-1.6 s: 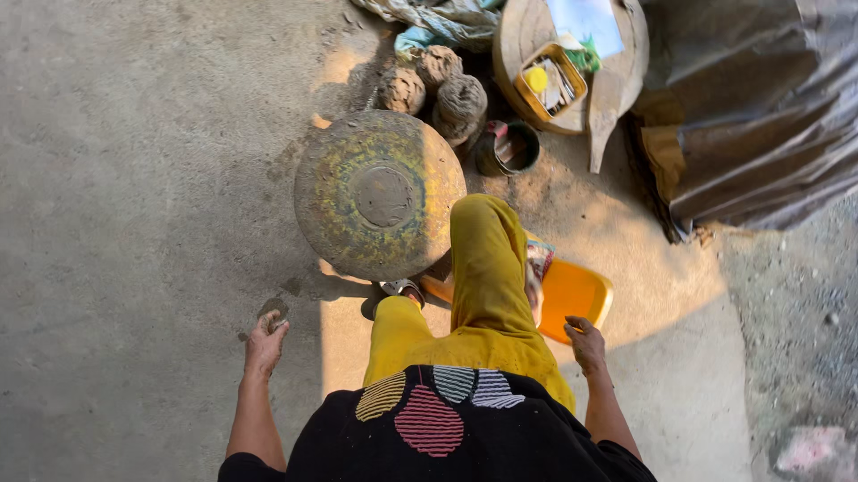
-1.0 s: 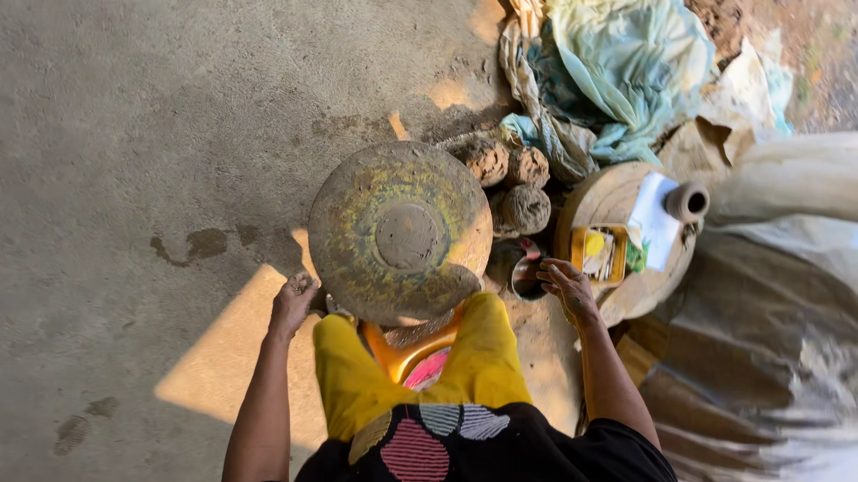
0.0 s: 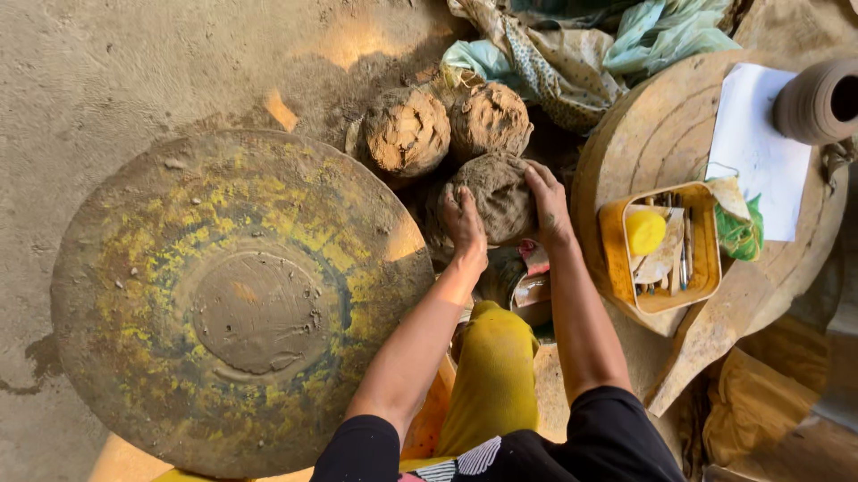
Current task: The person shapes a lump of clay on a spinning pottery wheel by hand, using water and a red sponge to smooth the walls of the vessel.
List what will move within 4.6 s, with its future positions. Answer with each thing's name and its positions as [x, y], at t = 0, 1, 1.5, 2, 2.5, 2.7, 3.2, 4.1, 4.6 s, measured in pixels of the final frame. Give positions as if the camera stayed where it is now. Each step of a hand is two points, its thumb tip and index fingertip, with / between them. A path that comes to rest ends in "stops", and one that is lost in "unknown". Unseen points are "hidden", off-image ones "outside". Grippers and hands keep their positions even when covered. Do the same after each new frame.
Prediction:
grey clay lump: [493, 198] [228, 343] [244, 294] [248, 276] [263, 292] [266, 290] [242, 305] [246, 311] [238, 305]
round yellow-flecked pottery wheel: [244, 305] [244, 305] [244, 305] [244, 305] [244, 305] [244, 305] [244, 305] [274, 293] [256, 302]
left hand: [463, 188]/[446, 191] [215, 325]/[191, 289] [222, 270]/[203, 245] [206, 299]/[149, 267] [223, 357]/[172, 340] [236, 292]/[211, 265] [190, 352]/[134, 304] [277, 388]/[288, 371] [252, 388]/[260, 366]
right hand: [529, 165]/[518, 157] [278, 261]/[280, 219] [290, 273]/[298, 227] [297, 243]/[305, 193] [358, 254]/[345, 224] [303, 267]/[292, 233] [285, 269]/[277, 230] [203, 233]/[145, 190] [156, 217]/[122, 166]

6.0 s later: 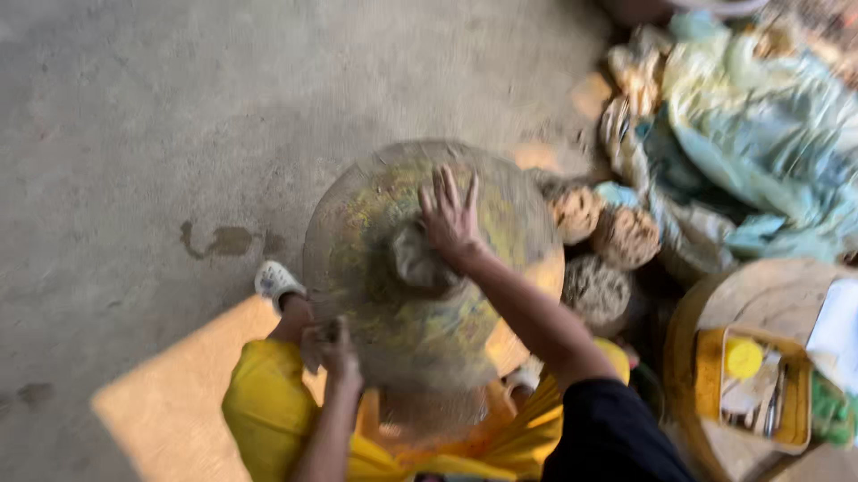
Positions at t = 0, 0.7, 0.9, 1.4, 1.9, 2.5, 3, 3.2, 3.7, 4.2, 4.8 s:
left hand: [342, 323]/[315, 332] [456, 408]/[453, 410] [461, 417]/[456, 419] [466, 425]/[461, 426] [467, 432]/[462, 432] [459, 412]/[457, 413] [327, 329]/[314, 331] [336, 333]/[322, 338] [325, 278]/[299, 284] [326, 312]/[302, 327] [361, 345]/[351, 351]
right hand: [421, 210]/[428, 174] [424, 207]/[443, 161] [407, 214]/[414, 165] [411, 209]/[425, 165] [410, 217]/[421, 177] [409, 224]/[421, 183] [437, 251]/[469, 203] [436, 259]/[462, 202] [447, 247]/[452, 203] [450, 245]/[449, 187] [448, 218]/[447, 201]

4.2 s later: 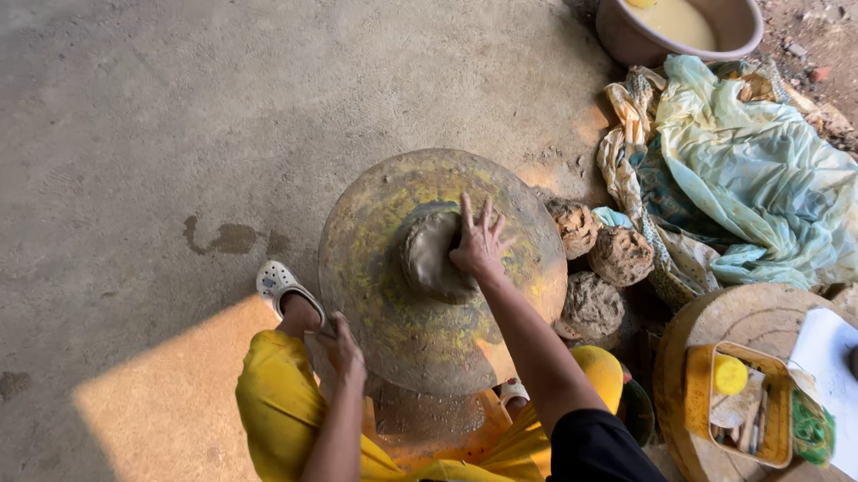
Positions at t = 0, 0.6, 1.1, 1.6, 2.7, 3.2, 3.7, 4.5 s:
left hand: [332, 302]/[304, 316] [361, 340]/[349, 346] [339, 316]/[320, 325] [356, 329]/[346, 338] [333, 333]/[324, 336] [329, 328]/[323, 327] [372, 360]/[372, 359] [390, 370]/[390, 375]
right hand: [461, 247]/[466, 190] [460, 222]/[460, 206] [444, 240]/[472, 203] [454, 236]/[467, 195] [438, 241]/[466, 204] [442, 249]/[464, 186] [456, 228]/[457, 204] [455, 232]/[453, 207]

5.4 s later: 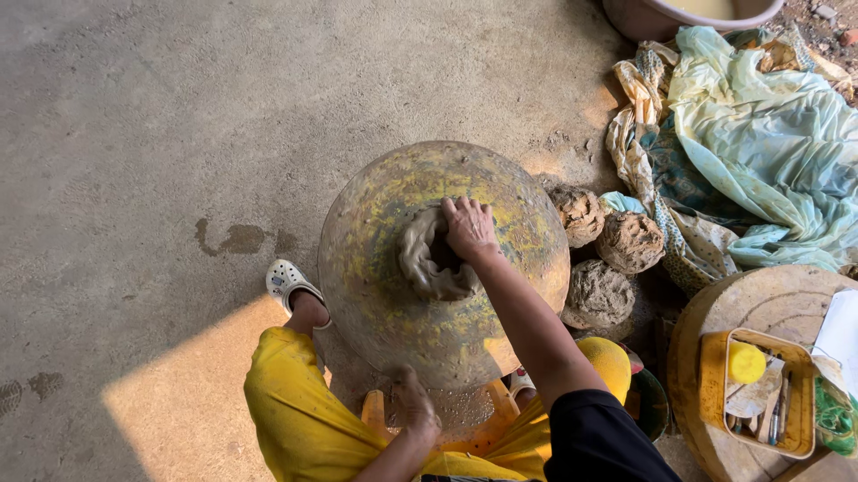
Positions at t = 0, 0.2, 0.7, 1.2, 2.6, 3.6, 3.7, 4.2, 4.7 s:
left hand: [395, 368]/[394, 374] [356, 345]/[352, 350] [440, 370]/[437, 375] [421, 372]/[424, 370] [491, 419]/[493, 413] [458, 387]/[457, 392] [470, 401]/[466, 397] [476, 415]/[472, 408] [326, 261]/[286, 256]
right hand: [451, 231]/[444, 194] [444, 252]/[463, 186] [453, 230]/[444, 197] [453, 241]/[447, 185] [461, 232]/[450, 186] [458, 239]/[443, 191] [457, 233]/[445, 189] [458, 248]/[449, 192] [496, 263]/[488, 255]

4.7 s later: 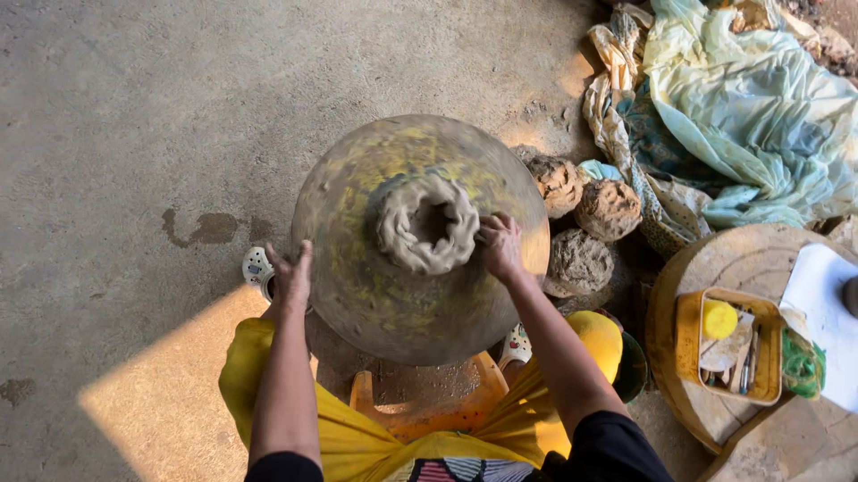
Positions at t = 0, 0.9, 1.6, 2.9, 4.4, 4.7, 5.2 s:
small dark water bucket: [629, 368] [629, 368] [629, 368] [629, 368] [629, 368] [619, 353] [606, 374]
left hand: [309, 242]/[267, 238] [463, 377]/[459, 370] [461, 377]/[457, 371] [440, 381]/[436, 372] [430, 396]/[423, 388] [425, 392]/[420, 384] [420, 393]/[414, 380]
right hand: [483, 238]/[475, 230] [464, 258]/[466, 238] [462, 260]/[467, 240] [682, 287]/[649, 284] [560, 358]/[562, 353] [566, 368]/[563, 359] [560, 395]/[555, 391]

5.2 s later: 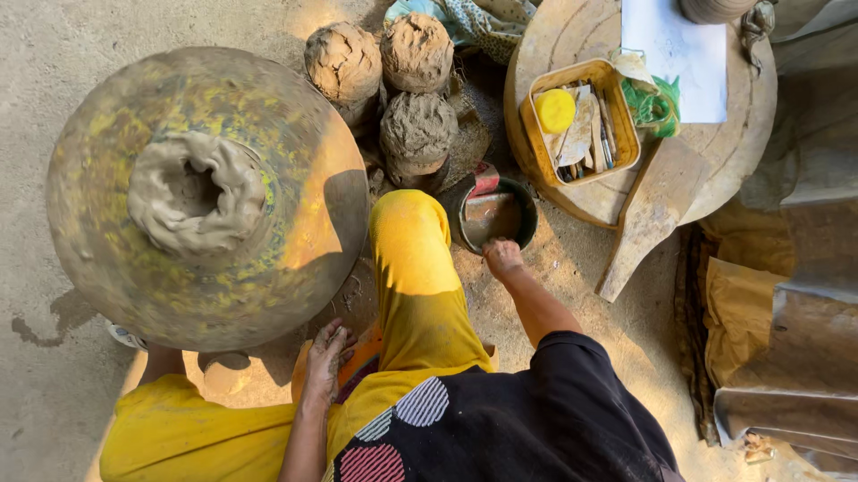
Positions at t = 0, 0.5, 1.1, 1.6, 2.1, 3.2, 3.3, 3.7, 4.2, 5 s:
grey clay lump: [196, 191] [196, 191] [196, 191] [210, 205] [226, 190] [226, 191] [230, 197] [231, 195] [231, 193] [240, 195]
round yellow-flecked pottery wheel: [206, 199] [206, 199] [206, 199] [255, 211] [230, 206] [260, 194] [260, 204] [275, 201] [260, 202] [266, 201]
small dark water bucket: [496, 217] [510, 263] [512, 267] hidden hidden hidden hidden hidden hidden hidden
left hand: [343, 330]/[340, 320] [346, 324]/[343, 313] [268, 307]/[265, 302] [200, 306]/[218, 310] [358, 316]/[366, 308] [182, 301]/[190, 319] [198, 317]/[211, 337] [128, 279]/[130, 291] [124, 265]/[76, 284] [120, 270]/[81, 293]
right hand: [488, 251]/[484, 249] [499, 300]/[495, 297] [505, 236]/[504, 229] [266, 266]/[225, 243] [229, 171]/[223, 130] [233, 172]/[228, 133] [232, 172]/[227, 134] [231, 167]/[223, 135] [235, 162]/[223, 133] [246, 167]/[231, 136]

